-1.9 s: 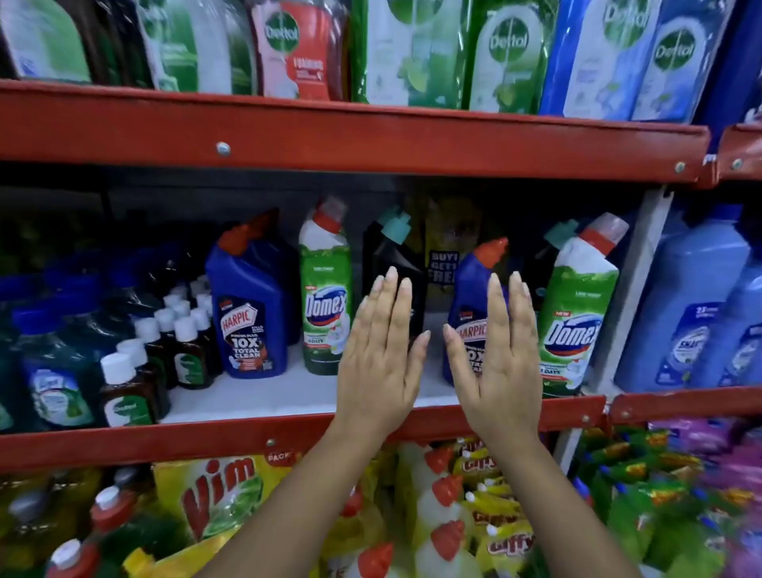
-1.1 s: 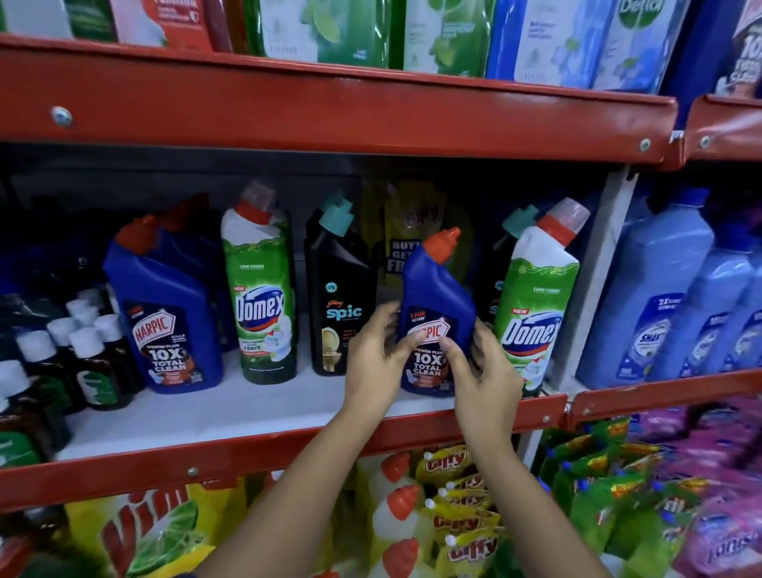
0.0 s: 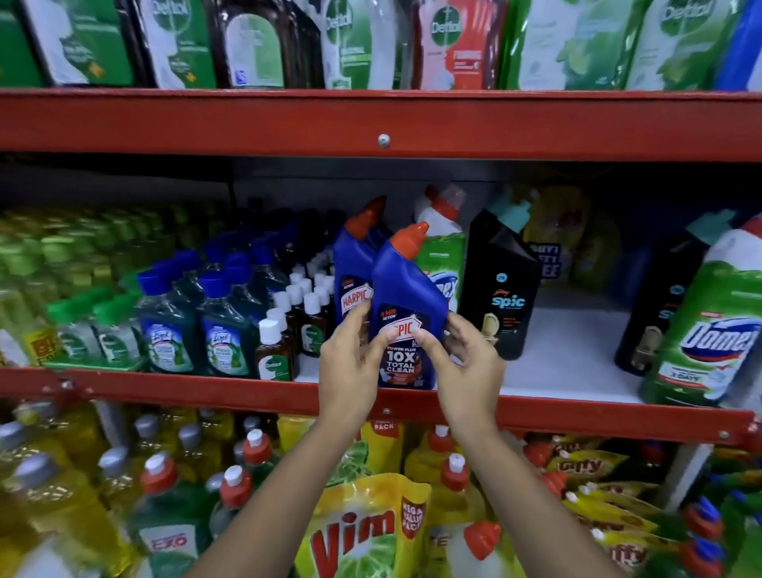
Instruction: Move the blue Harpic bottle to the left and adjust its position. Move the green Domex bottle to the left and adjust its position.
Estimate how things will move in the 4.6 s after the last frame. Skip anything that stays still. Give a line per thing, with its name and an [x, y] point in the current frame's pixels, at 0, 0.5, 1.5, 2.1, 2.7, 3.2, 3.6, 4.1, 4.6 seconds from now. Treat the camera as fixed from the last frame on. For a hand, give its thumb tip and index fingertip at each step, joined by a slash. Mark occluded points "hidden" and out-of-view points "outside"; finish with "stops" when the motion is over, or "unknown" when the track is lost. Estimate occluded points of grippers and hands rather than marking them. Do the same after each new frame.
blue Harpic bottle: [407, 312] [357, 306] stops
green Domex bottle: [714, 316] [714, 316] [714, 316] [710, 305] [698, 301] [611, 285] [508, 281] [449, 292] [451, 290]
left hand: [397, 325]/[383, 296] [341, 318]/[327, 292] [528, 382]/[508, 330] [717, 362]/[676, 319] [701, 352]/[679, 327] [609, 333]/[597, 307] [501, 329]/[487, 302] [442, 334]/[427, 307] [469, 345]/[435, 299]
right hand: [419, 330]/[433, 306] [364, 318]/[388, 301] [555, 393]/[599, 348] [724, 368]/outside [723, 350]/[739, 327] [623, 332]/[633, 310] [516, 326]/[525, 307] [455, 329]/[468, 313] [487, 351]/[507, 307]

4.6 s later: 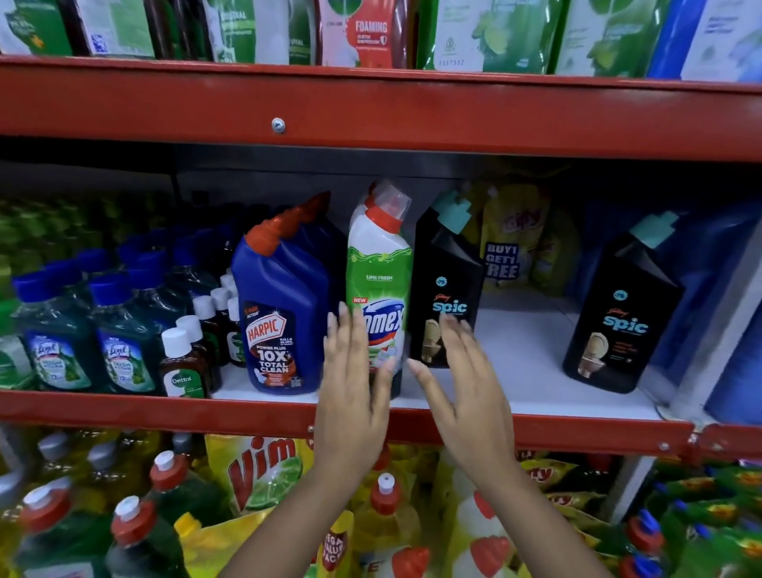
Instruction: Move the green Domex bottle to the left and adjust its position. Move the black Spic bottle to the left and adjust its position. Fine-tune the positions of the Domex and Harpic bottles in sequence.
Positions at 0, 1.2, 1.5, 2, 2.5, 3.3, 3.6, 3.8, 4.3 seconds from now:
black Spic bottle: [626, 310] [629, 307] [633, 306] [577, 312] [476, 307] [468, 309] stops
left hand: [393, 357]/[357, 306] [606, 332]/[581, 306] [608, 335]/[579, 305] [561, 348]/[545, 314] [467, 343]/[432, 312] [454, 349]/[430, 318] [450, 346]/[428, 321] [448, 350]/[426, 323] [424, 345]/[413, 337]
right hand: [413, 363]/[440, 314] [635, 338]/[662, 321] [641, 339]/[665, 322] [582, 350]/[596, 323] [486, 342]/[498, 314] [477, 277]/[488, 248] [459, 278]/[466, 247] [459, 278]/[467, 248] [470, 263]/[492, 235]

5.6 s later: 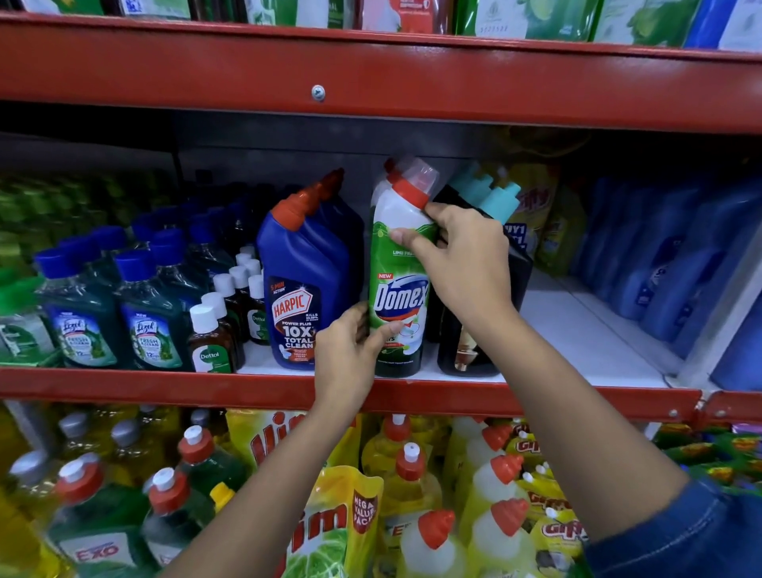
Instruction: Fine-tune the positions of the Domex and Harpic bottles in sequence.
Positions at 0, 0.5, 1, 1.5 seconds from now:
green Domex bottle: [400, 272] [379, 275] stops
left hand: [399, 320]/[375, 295] [311, 301]/[291, 288] [298, 306]/[276, 293] [294, 308]/[276, 290]
right hand: [393, 224]/[410, 214] [316, 231]/[335, 195] [279, 256]/[307, 264] [277, 255]/[307, 261]

